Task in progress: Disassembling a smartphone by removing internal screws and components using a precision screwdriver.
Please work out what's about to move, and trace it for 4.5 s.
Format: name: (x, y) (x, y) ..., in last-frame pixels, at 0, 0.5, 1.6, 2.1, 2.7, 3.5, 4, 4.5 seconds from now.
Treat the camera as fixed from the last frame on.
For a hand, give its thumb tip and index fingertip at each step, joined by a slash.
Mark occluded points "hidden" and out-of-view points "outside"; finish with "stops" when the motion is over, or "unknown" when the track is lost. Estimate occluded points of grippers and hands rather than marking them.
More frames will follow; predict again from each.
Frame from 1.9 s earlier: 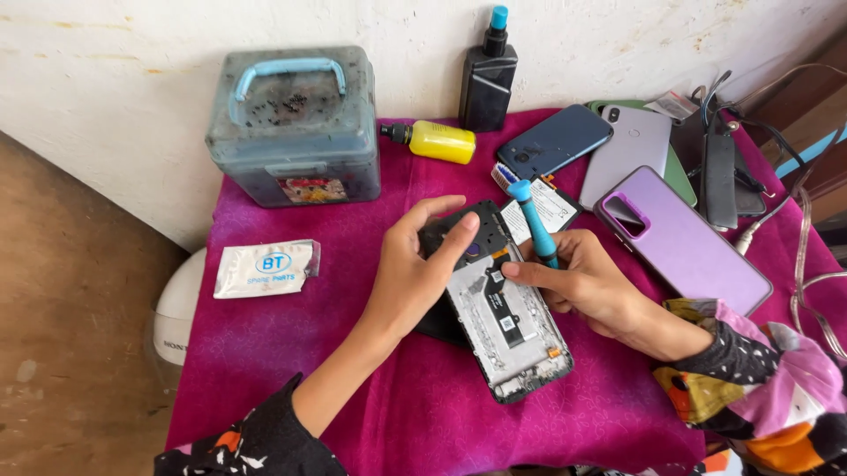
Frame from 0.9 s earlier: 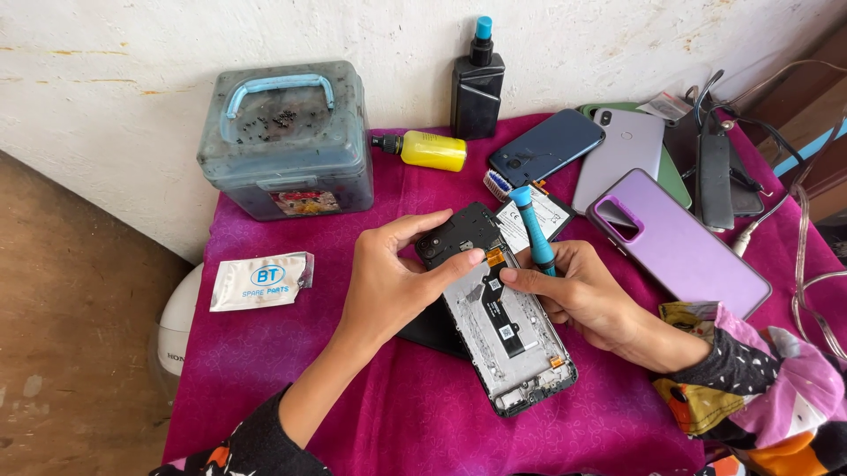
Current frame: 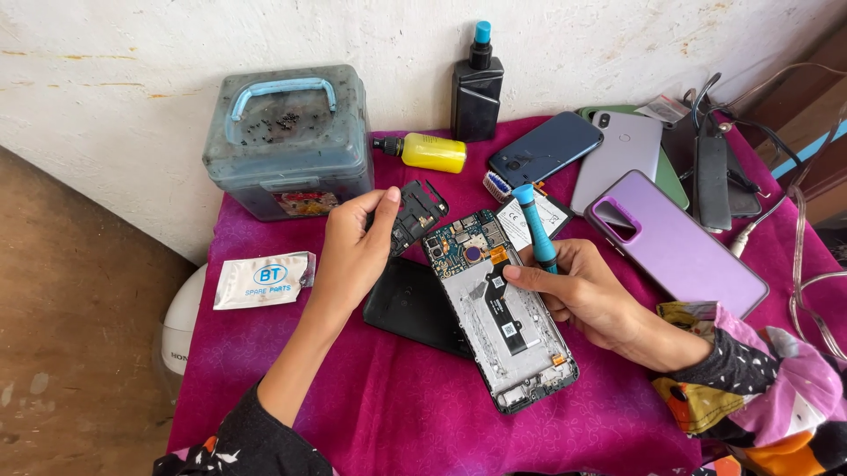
opened smartphone: (500, 311) (502, 305) (495, 302) (492, 313) (493, 329) (463, 309) (466, 316) (477, 324)
blue precision screwdriver: (537, 233) (536, 228) (545, 223) (526, 238) (534, 257) (530, 280) stops
black plastic motherboard cover: (412, 216) (426, 227) stops
round purple fingerprint sensor: (474, 254) (475, 248) (476, 242) (475, 250) (485, 268) (458, 248) (463, 255) (477, 263)
left hand: (392, 196)/(412, 207) (413, 220)/(408, 204) (490, 255)/(479, 225) (491, 261)/(473, 232) (485, 257)/(489, 251) (461, 237)/(465, 224) (465, 245)/(472, 237) (481, 257)/(478, 250)
right hand: (501, 271)/(512, 282) (505, 265)/(516, 277) (503, 264)/(515, 276) (533, 219)/(533, 279) (522, 269)/(521, 254) (550, 275)/(547, 261) (533, 292)/(529, 277) (514, 266)/(508, 250)

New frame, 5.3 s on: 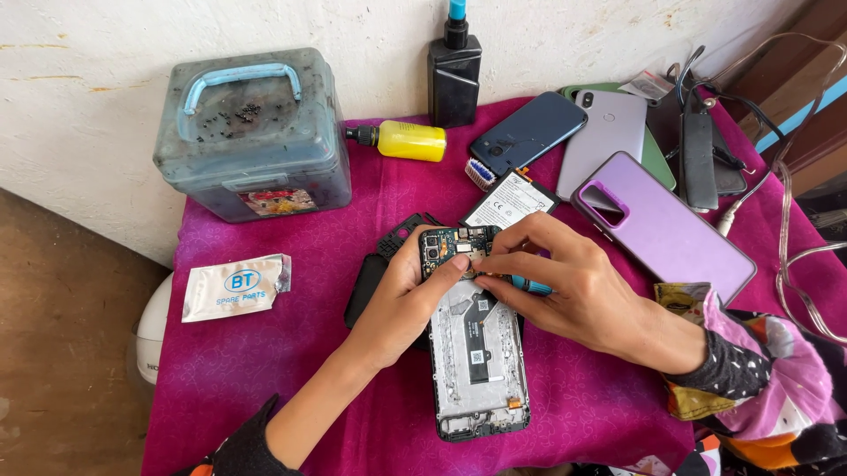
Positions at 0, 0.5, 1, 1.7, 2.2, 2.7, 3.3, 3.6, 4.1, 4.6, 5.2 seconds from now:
opened smartphone: (474, 332) (474, 331) (467, 327) (421, 312) (435, 323) (459, 332) (479, 346) (477, 343) (469, 331) (468, 330) (453, 325)
left hand: (467, 258)/(471, 248) (470, 259)/(468, 249) (450, 230)/(459, 243) (413, 205)/(417, 202) (447, 234)/(453, 242) (467, 283)/(466, 253) (478, 298)/(481, 264) (479, 293)/(482, 260) (474, 284)/(472, 245) (472, 281)/(470, 240) (466, 278)/(463, 242)
right hand: (482, 275)/(479, 272) (485, 275)/(486, 277) (504, 255)/(503, 250) (471, 311)/(477, 306) (467, 306)/(487, 309) (500, 246)/(492, 229) (481, 260)/(479, 253) (484, 259)/(482, 252) (510, 250)/(503, 242) (513, 244)/(499, 229) (524, 293)/(522, 278)

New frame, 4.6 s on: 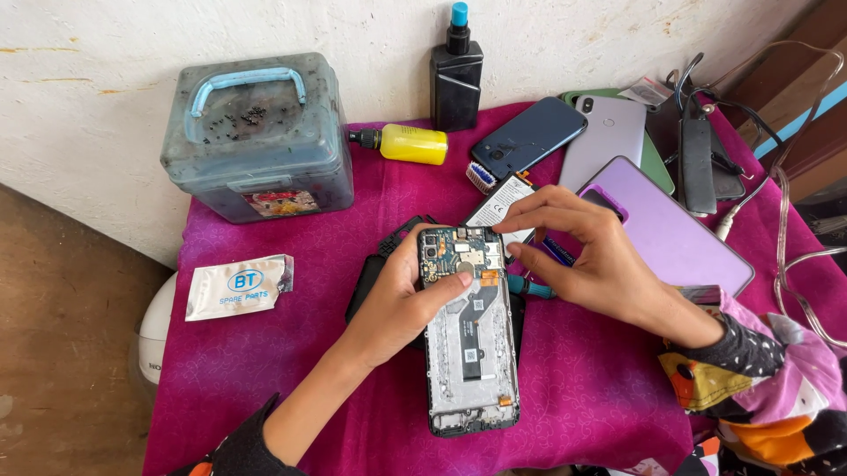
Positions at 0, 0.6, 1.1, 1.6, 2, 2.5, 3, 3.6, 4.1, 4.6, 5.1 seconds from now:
opened smartphone: (468, 331) (453, 326) (457, 336) (461, 345) (461, 345) stops
blue precision screwdriver: (521, 286) (511, 282) (588, 149) (590, 197) (579, 199) (560, 202) (540, 207) (531, 208) (535, 196) (549, 191) (557, 214)
left hand: (472, 282)/(470, 242) (466, 279)/(463, 244) (479, 277)/(465, 253) (483, 277)/(470, 259) stops
right hand: (513, 247)/(499, 231) (523, 295)/(522, 280) (585, 176)/(566, 146) (573, 226)/(580, 192) (559, 226)/(565, 198) (540, 231)/(542, 199) (518, 226)/(511, 217) (517, 234)/(531, 179) (551, 211)/(528, 183) (553, 202)/(553, 139) (541, 223)/(535, 182)

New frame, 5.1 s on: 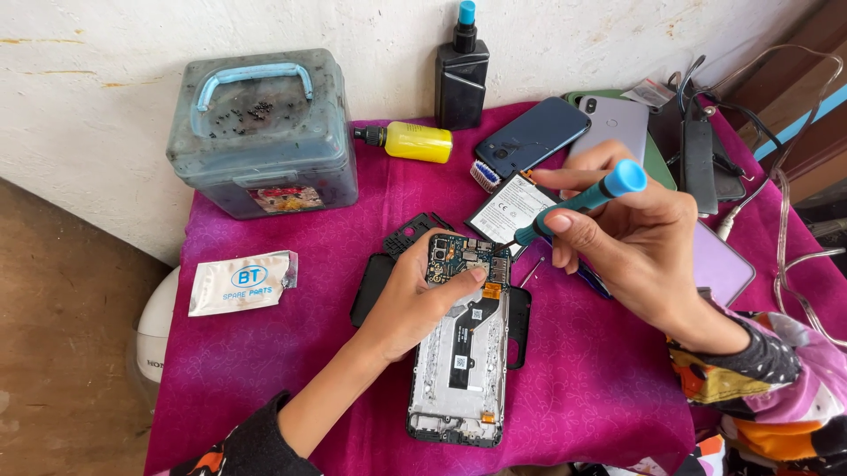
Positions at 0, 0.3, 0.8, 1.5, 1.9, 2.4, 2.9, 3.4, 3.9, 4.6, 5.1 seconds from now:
blue precision screwdriver: (569, 209) (566, 189) (563, 194) (569, 186) (570, 185) (581, 192) (578, 193) (575, 188) (573, 182) (581, 198) (586, 191)
right hand: (550, 219)/(544, 178) (575, 195)/(567, 132) (569, 199)/(589, 112) (587, 184)/(581, 120) (567, 194)/(579, 131) (568, 199)/(576, 168) (559, 212)/(577, 158) (560, 209)/(578, 142) (571, 195)/(562, 143) (511, 245)/(537, 217) (519, 239)/(548, 206)

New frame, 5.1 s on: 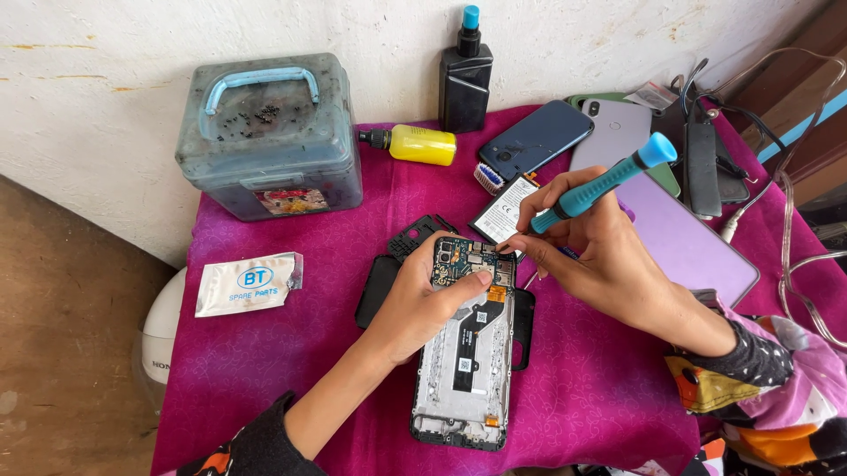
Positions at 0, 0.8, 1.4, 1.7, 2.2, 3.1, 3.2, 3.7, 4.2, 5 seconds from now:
opened smartphone: (464, 341) (415, 306) (375, 289) (378, 288) (394, 296) (460, 327) (462, 327) (459, 330) (458, 334) (459, 337)
blue precision screwdriver: (588, 194) (601, 171) (493, 224) (478, 234) (532, 192) (532, 218) (529, 222) (572, 183) (607, 183) (602, 189)
left hand: (490, 273)/(480, 259) (436, 242)/(426, 231) (409, 233)/(400, 219) (413, 235)/(406, 222) (425, 237)/(418, 218) (487, 276)/(475, 244) (490, 279)/(478, 244) (481, 270)/(476, 248) (479, 268)/(469, 259) (481, 270)/(469, 261)
right hand: (521, 242)/(550, 209) (530, 227)/(570, 188) (448, 313)/(460, 244) (442, 328)/(446, 253) (512, 211)/(502, 216) (508, 250)/(498, 234) (508, 253)/(500, 245) (571, 176)/(543, 182) (596, 201)/(591, 156) (589, 207)/(580, 167)

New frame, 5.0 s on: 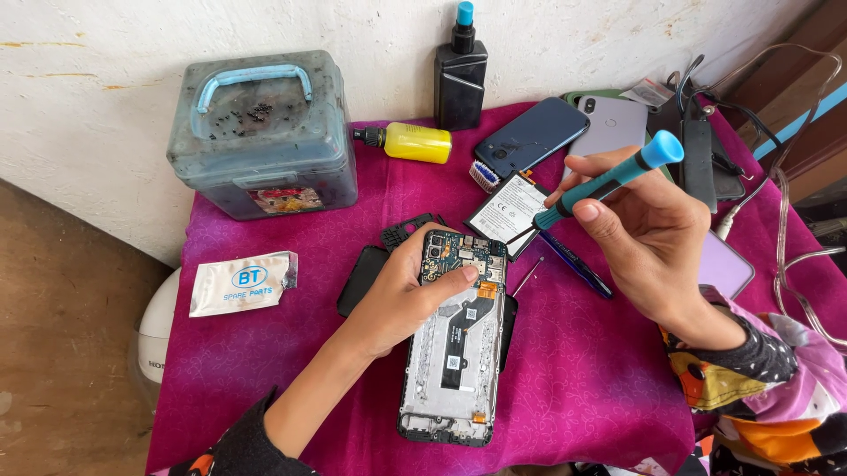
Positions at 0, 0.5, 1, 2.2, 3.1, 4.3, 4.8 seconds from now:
blue precision screwdriver: (596, 188) (595, 187) (577, 179) (587, 174) (588, 174) (592, 170) (586, 159)
right hand: (583, 206)/(574, 165) (583, 204)/(575, 163) (589, 193)/(587, 146) (585, 193)/(600, 124) (599, 179)/(600, 125) (557, 203)/(561, 155) (557, 198)/(585, 105)

